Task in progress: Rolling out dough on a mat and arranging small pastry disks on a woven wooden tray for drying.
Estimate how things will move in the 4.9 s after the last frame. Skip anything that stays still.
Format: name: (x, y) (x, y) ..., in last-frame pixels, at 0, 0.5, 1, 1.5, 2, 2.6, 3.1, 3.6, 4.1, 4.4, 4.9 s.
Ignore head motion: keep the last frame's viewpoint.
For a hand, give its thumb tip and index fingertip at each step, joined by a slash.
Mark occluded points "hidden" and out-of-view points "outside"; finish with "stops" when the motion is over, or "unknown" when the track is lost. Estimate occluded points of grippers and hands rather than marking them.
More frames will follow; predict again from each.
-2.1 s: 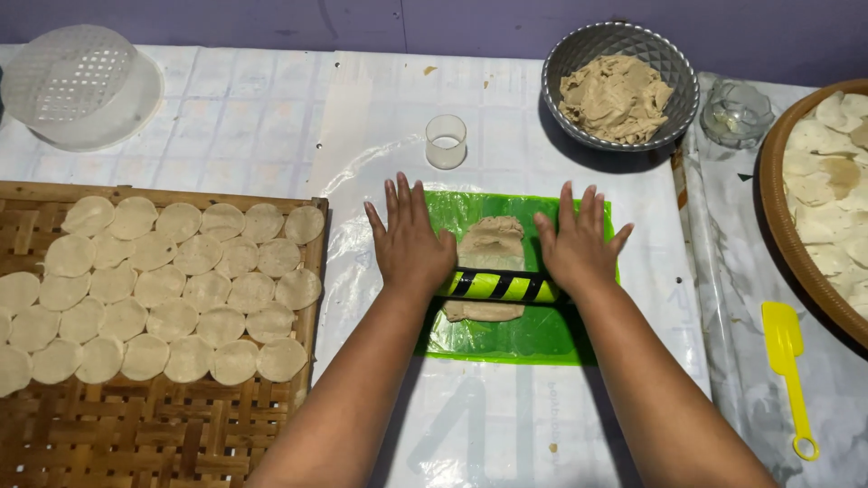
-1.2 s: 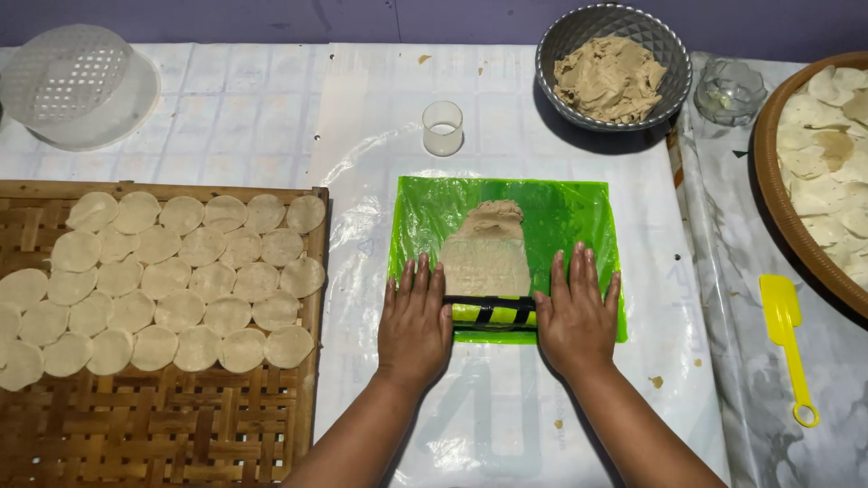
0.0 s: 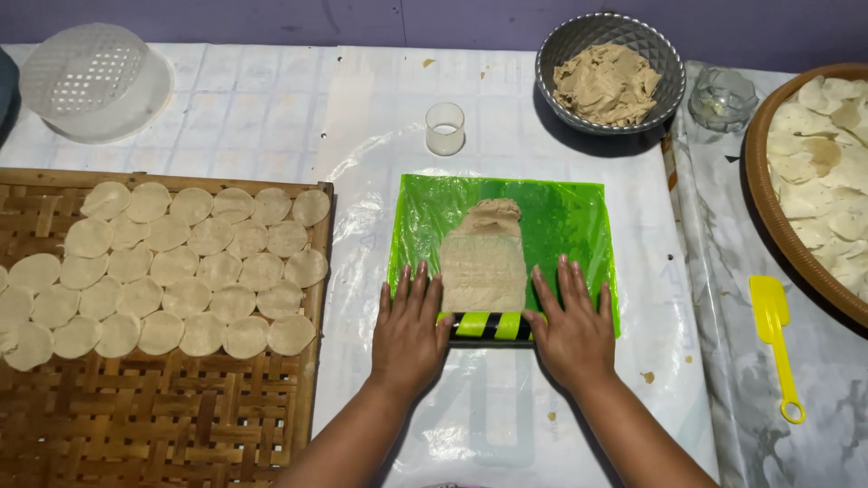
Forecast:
black and neon-green striped rolling pin: (488, 327) (485, 297) (478, 225) (474, 229) (468, 260) (479, 260) (483, 219) (483, 227) (488, 226) (489, 233) (495, 292)
left hand: (445, 316)/(433, 278) (431, 309)/(434, 271) (433, 185)/(414, 142) (432, 189)/(413, 148) (452, 277)/(440, 237) (452, 279)/(447, 237) (458, 200)/(452, 179) (455, 223)/(440, 188) (460, 220)/(448, 190) (448, 248)/(448, 211) (452, 297)/(453, 257)
right hand: (527, 313)/(536, 271) (537, 320)/(538, 284) (506, 190)/(525, 161) (501, 199)/(521, 166) (504, 215)/(508, 194) (516, 232)/(524, 238) (521, 190)/(531, 193) (518, 215)/(540, 183) (511, 207)/(540, 174) (514, 253)/(524, 202) (528, 316)/(540, 263)

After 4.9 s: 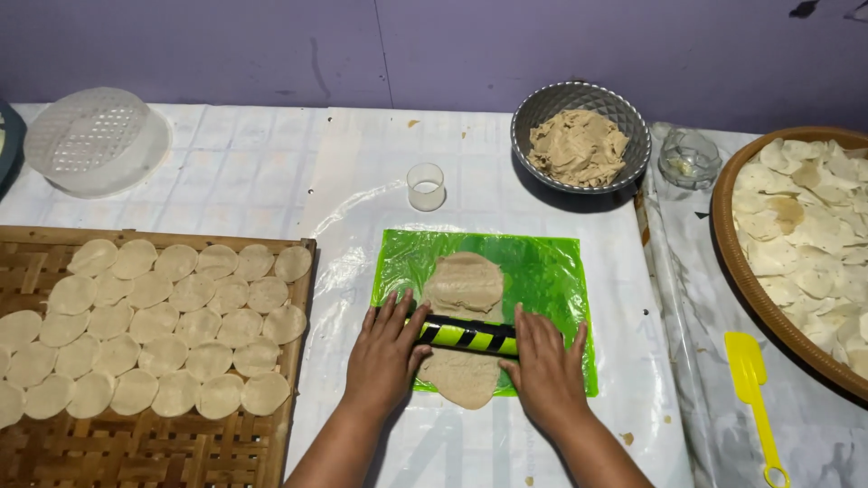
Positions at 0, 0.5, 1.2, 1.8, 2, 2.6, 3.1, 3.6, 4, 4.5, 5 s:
black and neon-green striped rolling pin: (468, 336) (460, 290) (457, 295) (455, 278) (457, 258) (455, 237) (467, 263) (466, 268) (465, 257) (467, 278) (459, 229)
sheet of beige dough: (462, 321) (453, 314) (451, 312) (447, 313) (447, 306) (452, 302) (445, 289) (446, 292) stops
left hand: (424, 342)/(425, 301) (420, 249)/(414, 222) (411, 272)/(399, 239) (407, 253)/(391, 224) (400, 220)/(382, 188) (392, 186)/(366, 152) (414, 223)/(397, 187) (420, 221)/(410, 190) (415, 202)/(400, 171) (426, 285)/(408, 248) (418, 189)/(406, 173)
right hand: (502, 360)/(512, 307) (484, 259)/(498, 227) (486, 271)/(497, 244) (485, 260)/(501, 231) (491, 222)/(501, 196) (476, 211)/(491, 203) (489, 274)/(498, 241) (483, 232)/(488, 204) (477, 214)/(486, 185) (483, 290)/(507, 245) (474, 188)/(496, 182)

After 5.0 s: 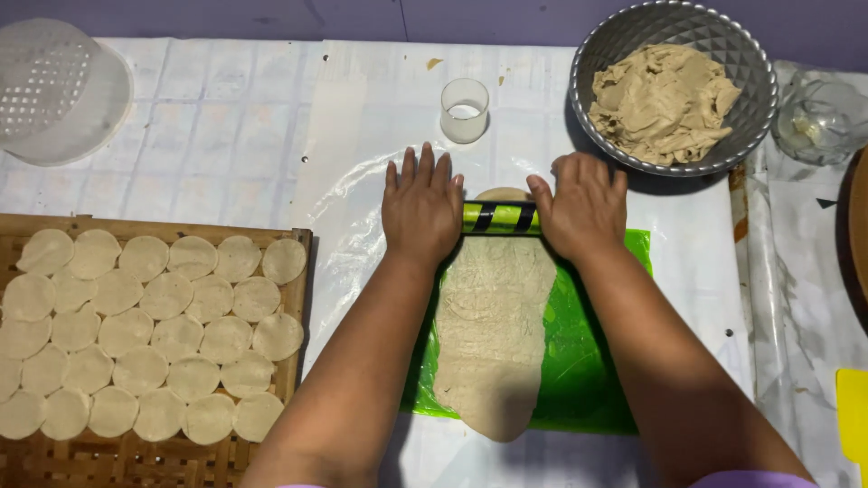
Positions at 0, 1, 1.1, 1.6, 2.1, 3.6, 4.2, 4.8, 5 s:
black and neon-green striped rolling pin: (502, 218) (507, 331) (502, 339) (503, 385) (498, 417) (730, 401) stops
yellow plastic spatula: (856, 427) (856, 427) (856, 427) (856, 427) (856, 427) (852, 428) (680, 438) (505, 413) (535, 419)
sheet of beige dough: (495, 316) (504, 306) (503, 308) (503, 328) (503, 326) (499, 334) stops
left hand: (458, 181)/(441, 157) (457, 281)/(440, 235) (450, 299)/(440, 254) (447, 333)/(429, 285) (442, 373)/(429, 321) outside/(509, 461) outside/(514, 477) outside/(502, 487) outside/(507, 480)
right hand: (530, 181)/(558, 170) (539, 288)/(562, 239) (536, 304)/(557, 257) (541, 325)/(564, 275) (541, 372)/(541, 329) (846, 447)/outside (678, 459)/(675, 438) (485, 441)/(485, 434) (514, 440)/(514, 436)

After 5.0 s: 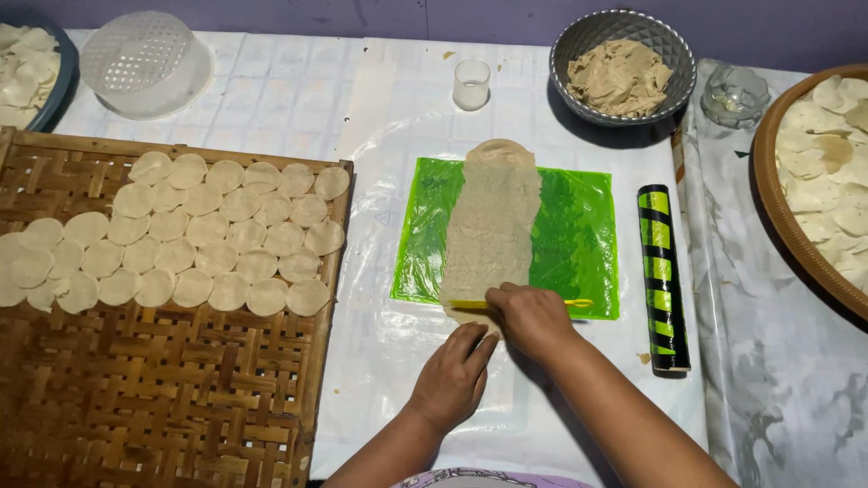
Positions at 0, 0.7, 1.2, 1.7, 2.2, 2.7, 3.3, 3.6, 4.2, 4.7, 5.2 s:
yellow plastic spatula: (515, 304) (590, 239) (509, 145) (595, 164) (579, 171) (550, 128) (487, 216) (494, 208) (615, 315) (604, 340) (597, 334)
rounded dough offcut: hidden hidden hidden (498, 152) (498, 152) (486, 135) (436, 266) stops
rounded dough offcut: hidden (481, 321) (481, 321) (481, 321) (481, 321) (481, 321) (481, 321) (481, 321) (487, 321) (449, 276) (446, 247)
left hand: (483, 363)/(492, 333) (483, 363)/(491, 331) (474, 364)/(482, 341) (476, 366)/(483, 347) (476, 367)/(482, 350) (477, 362)/(486, 348) (473, 356)/(482, 342) (482, 354)/(479, 330) (494, 338)/(488, 321) (442, 263)/(441, 258) (446, 214)/(441, 209)
right hand: (498, 311)/(498, 309) (567, 245)/(566, 239) (488, 159)/(488, 149) (579, 167)/(571, 170) (555, 156)/(570, 153) (502, 136)/(540, 125) (448, 239)/(471, 219) (470, 217)/(472, 196) (592, 304)/(607, 286) (586, 330)/(599, 312) (583, 320)/(592, 303)

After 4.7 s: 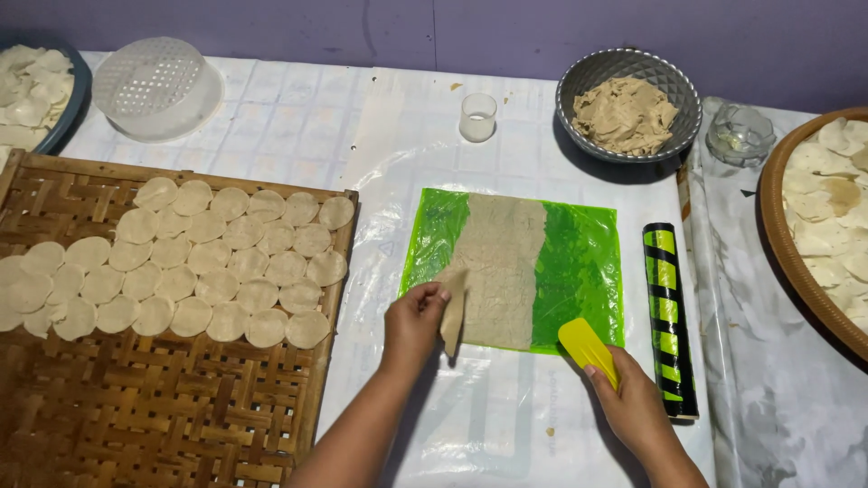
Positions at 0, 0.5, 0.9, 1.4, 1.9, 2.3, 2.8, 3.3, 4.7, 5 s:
black and neon-green striped rolling pin: (669, 320) (669, 320) (669, 320) (615, 283) (473, 321) (480, 276) (474, 284) (474, 289) (472, 216) (480, 202)
yellow plastic spatula: (609, 377) (602, 372) (636, 351) stops
sheet of beige dough: (496, 271) (496, 271) (496, 271) (496, 271) (493, 272) (487, 271) (489, 274) (489, 269) (472, 284) (478, 280)
rounded dough offcut: (453, 308) (450, 277) (450, 271) (448, 267) (448, 267) hidden hidden hidden hidden hidden
left hand: (447, 294)/(446, 289) (451, 244)/(446, 238) (442, 245)/(438, 238) (389, 268)/(392, 248) (418, 297)/(413, 265) (432, 220)/(419, 193) (430, 234)/(410, 204) (423, 281)/(414, 251) (429, 176)/(418, 153) (427, 147)/(413, 127)
right hand: (590, 366)/(603, 347) (587, 356)/(596, 337) (623, 344)/(648, 323) (617, 334)/(642, 297) (482, 337)/(486, 289) (488, 239)/(493, 214) (480, 267)/(491, 230) (488, 311)/(477, 272) (468, 192)/(488, 169) (481, 210)/(485, 183)

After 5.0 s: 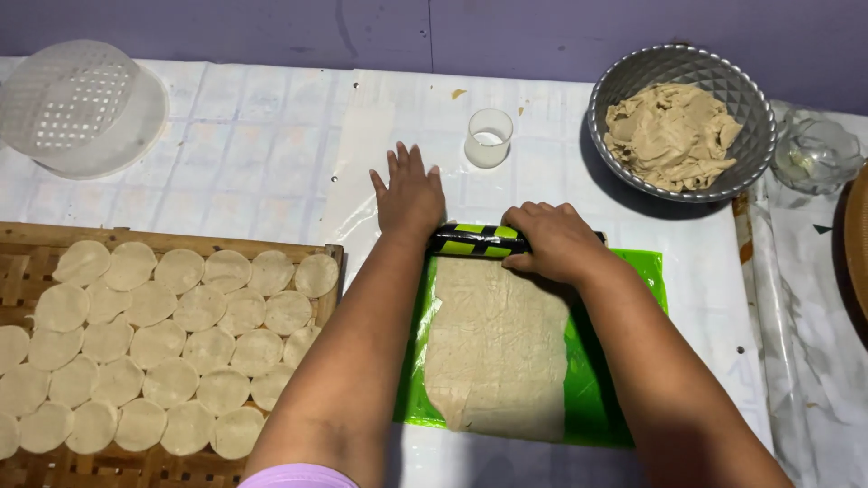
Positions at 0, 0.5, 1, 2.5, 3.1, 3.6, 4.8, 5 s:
black and neon-green striped rolling pin: (499, 243) (507, 291) (501, 234) (500, 424) (507, 485) (567, 452) (775, 443) (775, 443)
yellow plastic spatula: (681, 418) (681, 418) (681, 418) (681, 418) (681, 418) (681, 418) (616, 426) (528, 439)
sheet of beige dough: (498, 339) (497, 341) (495, 339) (500, 338) (507, 355) stops
left hand: (430, 172)/(411, 145) (445, 276)/(430, 238) (443, 186)/(428, 156) (436, 362)/(411, 311) (439, 431)/(417, 376) outside/(392, 438) outside/(461, 480) outside/(460, 478)
right hand: (503, 260)/(507, 223) (507, 311)/(513, 264) (505, 212)/(516, 179) (520, 362)/(533, 315) (522, 424)/(525, 374) (605, 482)/(626, 435) (602, 453)/(603, 430) (496, 473)/(504, 460)

